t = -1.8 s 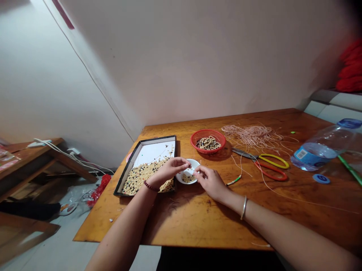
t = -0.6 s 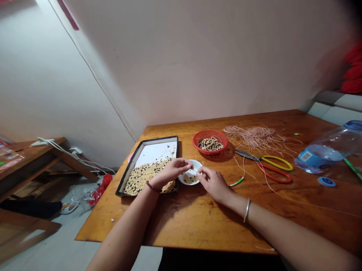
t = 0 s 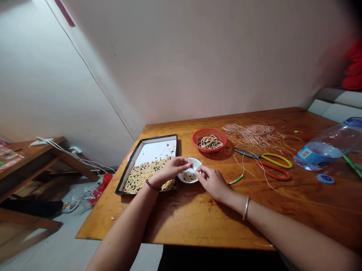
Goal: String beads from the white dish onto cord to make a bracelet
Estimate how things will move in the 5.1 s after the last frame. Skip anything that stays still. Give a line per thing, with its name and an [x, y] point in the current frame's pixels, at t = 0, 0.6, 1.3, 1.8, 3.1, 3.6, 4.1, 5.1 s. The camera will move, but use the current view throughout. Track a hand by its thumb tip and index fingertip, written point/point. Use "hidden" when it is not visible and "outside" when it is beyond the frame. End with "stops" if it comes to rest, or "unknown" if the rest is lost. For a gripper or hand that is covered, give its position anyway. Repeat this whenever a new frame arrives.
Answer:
beaded cord with green end beads: [233, 182] [233, 182] [232, 183] [231, 182] [237, 180] [238, 179] [241, 176] [241, 176]
left hand: [194, 166]/[193, 168] [193, 166]/[193, 167] [194, 172]/[194, 169] [194, 168]/[193, 170] [199, 164]/[198, 170] [191, 156]/[192, 161] [193, 167]/[194, 166] [192, 168]/[189, 168]
right hand: [197, 173]/[198, 178] [197, 173]/[197, 177] [196, 174]/[195, 177] [197, 167]/[194, 172] [204, 163]/[204, 168] [202, 160]/[200, 166] [205, 156]/[203, 160] [205, 157]/[203, 160]

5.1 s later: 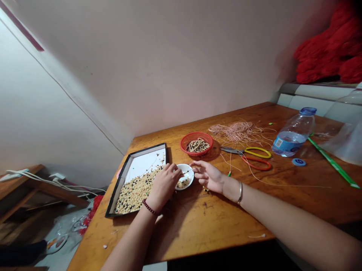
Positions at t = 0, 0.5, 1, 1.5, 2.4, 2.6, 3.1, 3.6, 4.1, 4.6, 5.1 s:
left hand: [183, 175]/[180, 175] [180, 173]/[177, 173] [179, 172]/[177, 173] [177, 167]/[177, 169] [178, 163]/[177, 166] [183, 167]/[182, 169] [179, 165]/[178, 169] [174, 161]/[174, 166] [183, 172]/[180, 173] [185, 180]/[188, 177] [191, 175]/[191, 174]
right hand: [193, 162]/[192, 165] [200, 160]/[200, 162] [202, 159]/[202, 162] [195, 160]/[199, 165] [186, 170]/[188, 176] [186, 170]/[188, 177] [186, 169]/[187, 176] [187, 170]/[190, 178] [193, 162]/[200, 170] [191, 165]/[198, 173] [190, 167]/[196, 175]

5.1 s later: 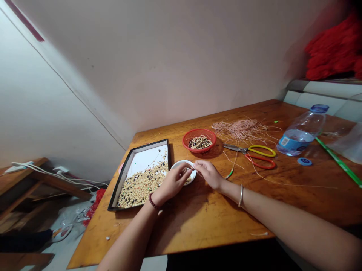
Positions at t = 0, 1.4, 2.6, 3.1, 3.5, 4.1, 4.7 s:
left hand: [193, 171]/[194, 171] [190, 168]/[189, 175] [188, 168]/[188, 171] [192, 171]/[191, 173] [187, 165]/[188, 168] [179, 159]/[178, 162] [190, 168]/[190, 167]

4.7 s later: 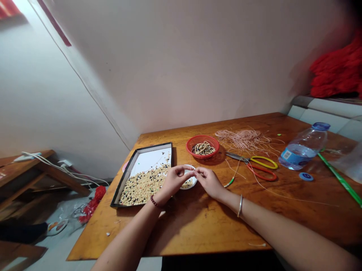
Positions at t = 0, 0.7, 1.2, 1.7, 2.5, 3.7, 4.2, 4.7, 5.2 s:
left hand: [194, 172]/[193, 170] [181, 161]/[179, 165] [173, 156]/[172, 160] [169, 155]/[168, 159] [174, 157]/[173, 159] [180, 162]/[180, 169] [193, 178]/[192, 180] stops
right hand: [193, 172]/[192, 177] [192, 174]/[194, 180] [192, 174]/[194, 181] [191, 175]/[193, 182] [192, 173]/[194, 180] [195, 169]/[189, 171] [197, 166]/[190, 166] stops

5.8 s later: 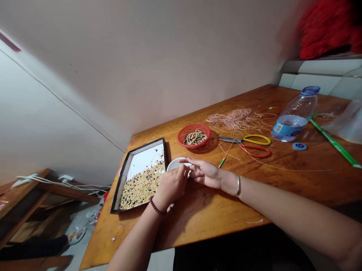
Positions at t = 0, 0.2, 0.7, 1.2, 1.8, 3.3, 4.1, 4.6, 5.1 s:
left hand: [186, 173]/[186, 174] [186, 173]/[186, 174] [184, 171]/[183, 173] [183, 169]/[183, 170] [181, 167]/[182, 164] [174, 159]/[175, 161] [176, 160]/[178, 161] [175, 160]/[175, 161] [169, 158]/[169, 159]
right hand: [187, 159]/[179, 161] [187, 159]/[180, 161] [190, 156]/[185, 160] [194, 157]/[194, 162] [184, 164]/[187, 168] [186, 159]/[187, 164] [183, 164]/[185, 169] [182, 166]/[183, 169] [188, 160]/[188, 167]

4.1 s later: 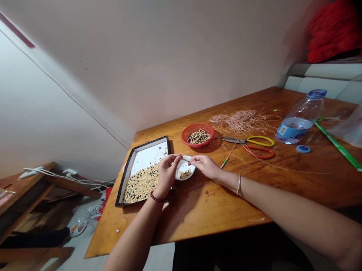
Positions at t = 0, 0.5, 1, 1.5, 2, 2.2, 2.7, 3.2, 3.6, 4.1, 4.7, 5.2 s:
beaded cord with green end beads: [223, 165] [224, 165] [224, 164] [224, 164] [224, 164] [223, 164] [221, 160] stops
left hand: [181, 157]/[182, 158] [180, 157]/[179, 158] [174, 155]/[174, 156] [175, 156]/[175, 156] [173, 154]/[173, 155] [170, 153]/[171, 154] [163, 151]/[165, 153] [179, 158]/[178, 158] [168, 154]/[169, 155] [174, 155]/[174, 157] [166, 153]/[166, 154] [179, 157]/[179, 158]
right hand: [188, 161]/[189, 166] [187, 163]/[187, 166] [192, 157]/[191, 165] [199, 150]/[194, 152] [189, 163]/[187, 166] [190, 161]/[188, 166] [198, 158]/[194, 167] [188, 162]/[185, 167] [197, 160]/[195, 168] [194, 157]/[188, 161] [196, 159]/[196, 165] [190, 161]/[187, 164]

